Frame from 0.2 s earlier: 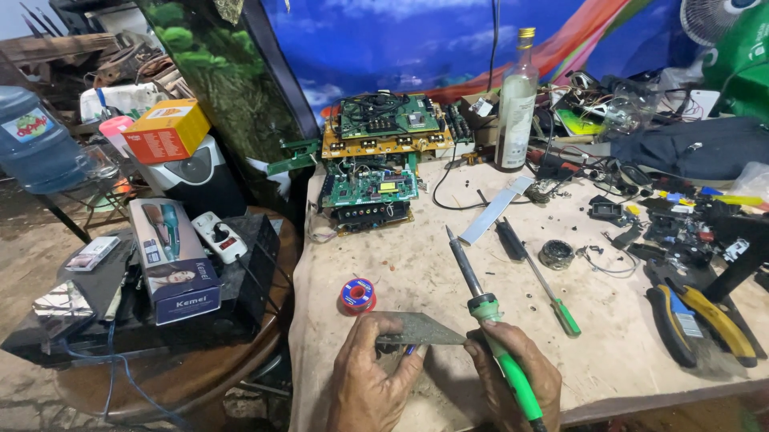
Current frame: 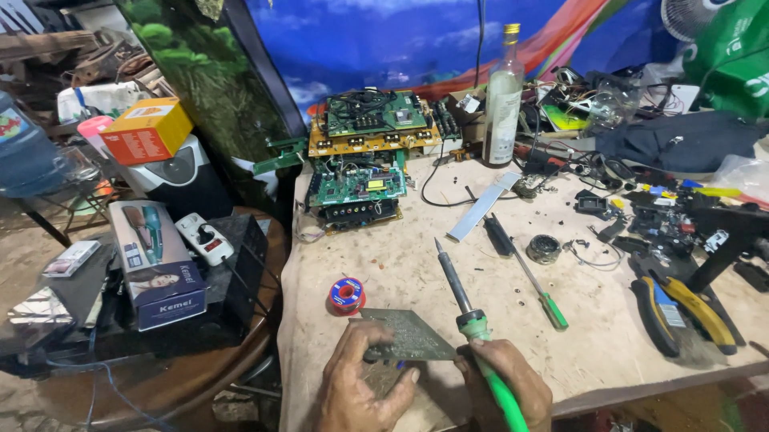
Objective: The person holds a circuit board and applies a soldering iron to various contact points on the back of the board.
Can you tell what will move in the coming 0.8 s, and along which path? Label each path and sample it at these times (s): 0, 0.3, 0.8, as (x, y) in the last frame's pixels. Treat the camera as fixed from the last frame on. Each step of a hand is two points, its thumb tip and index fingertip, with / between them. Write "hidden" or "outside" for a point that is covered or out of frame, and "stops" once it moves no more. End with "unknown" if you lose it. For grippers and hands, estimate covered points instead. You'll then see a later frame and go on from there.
green-handled soldering iron: (477, 335) (471, 346) (464, 361)
left hand: (409, 371)/(392, 342) (403, 386)/(391, 361) (406, 400)/(395, 374)
right hand: (457, 361)/(468, 347) (453, 371)/(466, 362) (466, 398)/(455, 377)

